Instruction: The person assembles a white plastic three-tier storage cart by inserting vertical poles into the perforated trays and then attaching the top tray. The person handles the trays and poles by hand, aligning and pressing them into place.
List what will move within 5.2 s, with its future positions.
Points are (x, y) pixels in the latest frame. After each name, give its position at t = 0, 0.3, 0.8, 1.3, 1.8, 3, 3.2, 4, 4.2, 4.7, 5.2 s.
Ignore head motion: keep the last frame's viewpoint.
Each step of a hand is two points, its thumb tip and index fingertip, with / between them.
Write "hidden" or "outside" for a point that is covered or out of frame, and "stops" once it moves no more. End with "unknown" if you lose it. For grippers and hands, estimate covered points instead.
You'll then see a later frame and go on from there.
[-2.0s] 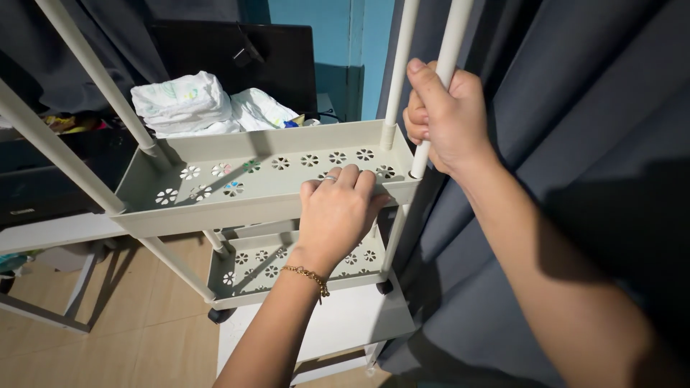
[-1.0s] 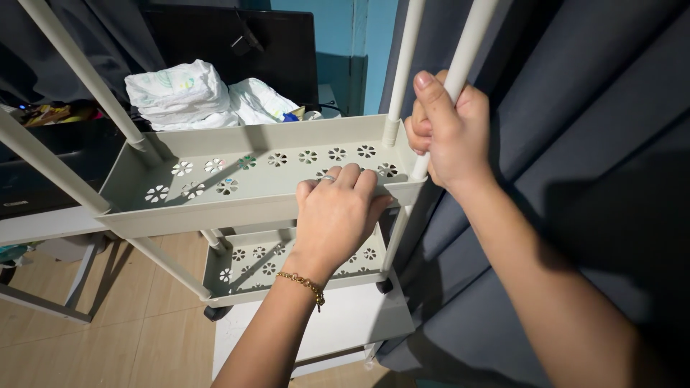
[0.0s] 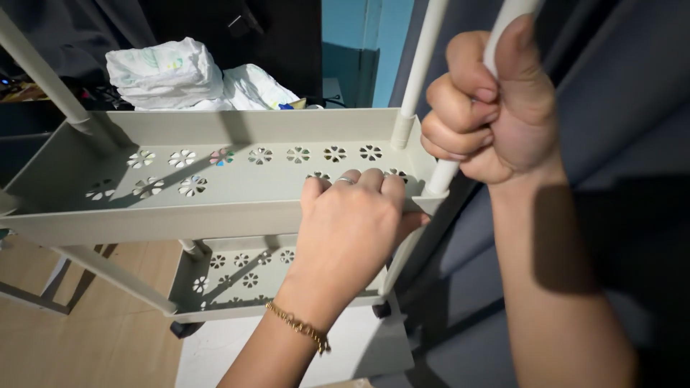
white plastic pole: (487, 81) (494, 89) (488, 102) (494, 99) (487, 101) (493, 91) (496, 96) (517, 63) (525, 42) (523, 33) (518, 54)
left hand: (423, 222)/(384, 210) (423, 225)/(383, 214) (420, 225)/(383, 216) (424, 233)/(384, 219) (419, 225)/(380, 217) (426, 232)/(384, 216) (426, 233)/(383, 219) (430, 230)/(386, 217) (430, 235)/(391, 216) (249, 205)/(209, 195) (79, 219)/(58, 228)
right hand: (532, 15)/(492, 99) (556, 28)/(503, 107) (505, 50)/(479, 115) (541, 90)/(478, 129) (548, 58)/(489, 134) (557, 12)/(512, 92) outside/(503, 97) (542, 19)/(477, 82) (525, 22)/(474, 78) (500, 64)/(544, 36) (492, 83)/(561, 26)

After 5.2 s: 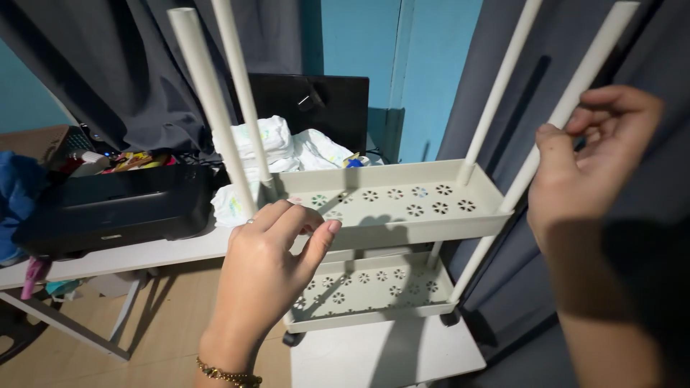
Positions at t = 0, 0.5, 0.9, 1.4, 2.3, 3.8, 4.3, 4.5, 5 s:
white perforated plastic tray: hidden hidden hidden (360, 221) (356, 211) outside outside outside outside
left hand: (333, 223)/(316, 230) (149, 178)/(172, 201) (204, 180)/(208, 184) (284, 232)/(282, 234) (278, 208)/(276, 208) outside/(182, 2) outside/(176, 11) outside/(193, 21) outside/(199, 6)
right hand: (544, 137)/(585, 112) (447, 101)/(451, 85) (348, 119)/(352, 115) (332, 132)/(337, 132) (344, 142)/(352, 142) outside outside outside outside

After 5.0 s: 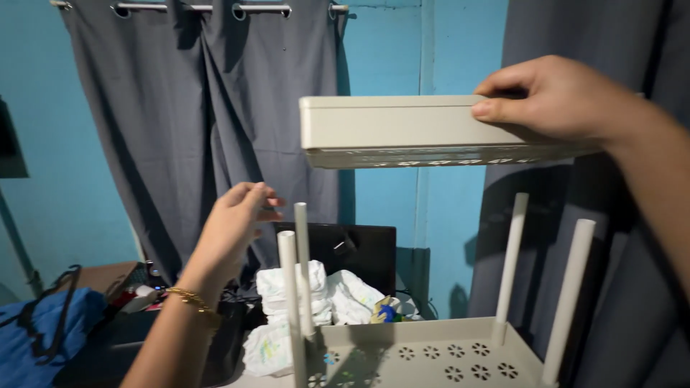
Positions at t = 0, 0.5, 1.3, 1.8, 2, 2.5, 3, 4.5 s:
white perforated plastic tray: (458, 129) (437, 134) (404, 131) (409, 141) (405, 138) (396, 142) (393, 143) (452, 152)
left hand: (265, 186)/(276, 195) (269, 181)/(267, 174) (299, 160)/(296, 113) (288, 171)/(288, 141) (293, 164)/(295, 146) (275, 170)/(278, 152) (278, 171)/(279, 157) (318, 191)/(311, 139)
right hand: (475, 113)/(478, 104) (463, 117)/(459, 114) (581, 71)/(566, 59) (640, 107)/(561, 107) (625, 110)/(559, 106) (615, 113)/(555, 108) (606, 118)/(550, 112) (587, 123)/(565, 114)

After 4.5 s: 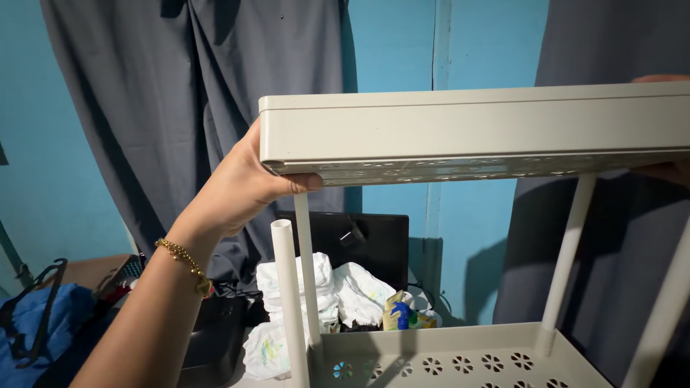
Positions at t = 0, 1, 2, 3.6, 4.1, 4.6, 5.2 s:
white perforated plastic tray: (485, 134) (473, 148) (441, 175) (489, 159) (491, 161) (493, 162) (475, 160)
left hand: (320, 186)/(310, 121) (287, 180)/(294, 155) (301, 203)/(290, 151) (313, 223)/(264, 161) (315, 220)/(262, 163) (288, 196)/(274, 134) (254, 192)/(257, 127)
right hand: (656, 93)/(620, 83) (637, 124)/(632, 90) outside/(622, 109) unknown

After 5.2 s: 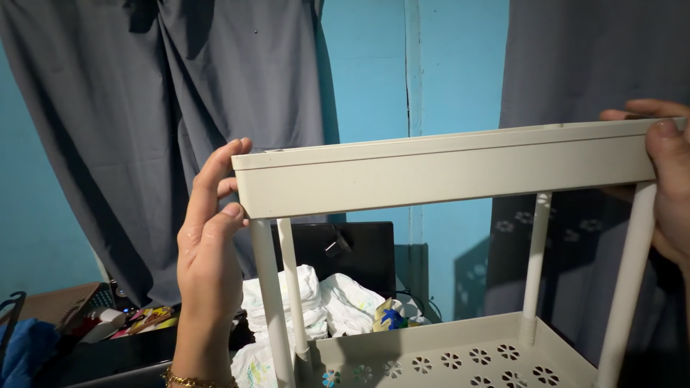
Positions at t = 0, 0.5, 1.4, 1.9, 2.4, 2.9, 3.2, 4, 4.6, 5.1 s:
white plastic pole: (629, 286) (629, 286) (629, 286) (629, 286) (629, 286) (629, 286) (629, 286) (627, 299) (617, 296) (642, 296)
white perforated plastic tray: (453, 169) (454, 168) (471, 165) (462, 165) (465, 166) (447, 169) (410, 173) (387, 168) (392, 167) (386, 174)
left hand: (236, 211)/(237, 146) (223, 198)/(238, 150) (255, 218)/(250, 189) (271, 227)/(293, 230) (271, 227)/(296, 232) (371, 278)/(351, 254) (510, 266)/(501, 257) (642, 194)/(620, 215) (645, 192)/(630, 212) (635, 233)/(601, 231)
right hand: (657, 127)/(638, 108) (658, 130)/(648, 116) (292, 180)/(274, 148) (294, 183)/(271, 155) (293, 185)/(267, 157) (395, 164)/(373, 120) (590, 116)/(572, 82) (626, 117)/(603, 120) (623, 125)/(602, 124) (638, 131)/(610, 132)

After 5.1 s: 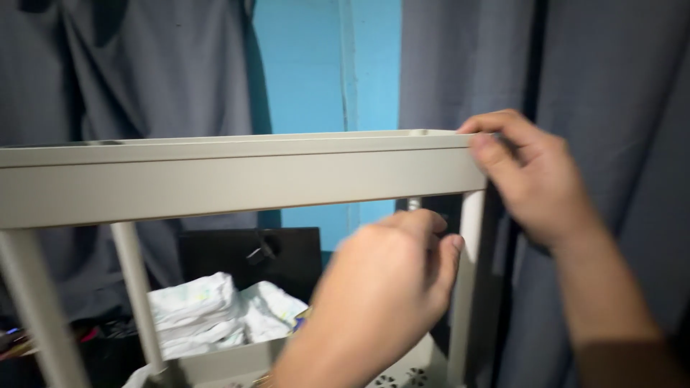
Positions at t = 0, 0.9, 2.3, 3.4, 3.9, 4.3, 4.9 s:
white perforated plastic tray: (259, 176) (310, 168) (269, 164) (280, 191) (289, 180) (257, 175) (236, 196)
left hand: (453, 233)/(434, 232) outside/(93, 130) outside/(67, 152) outside/(54, 179) outside/(62, 160) outside/(63, 162) (144, 230)/(150, 191)
right hand: (477, 136)/(461, 137) (523, 112)/(446, 118) (504, 95)/(451, 129) (497, 136)/(468, 166) (476, 132)/(450, 143) (317, 131)/(333, 133) (87, 137)/(150, 167)

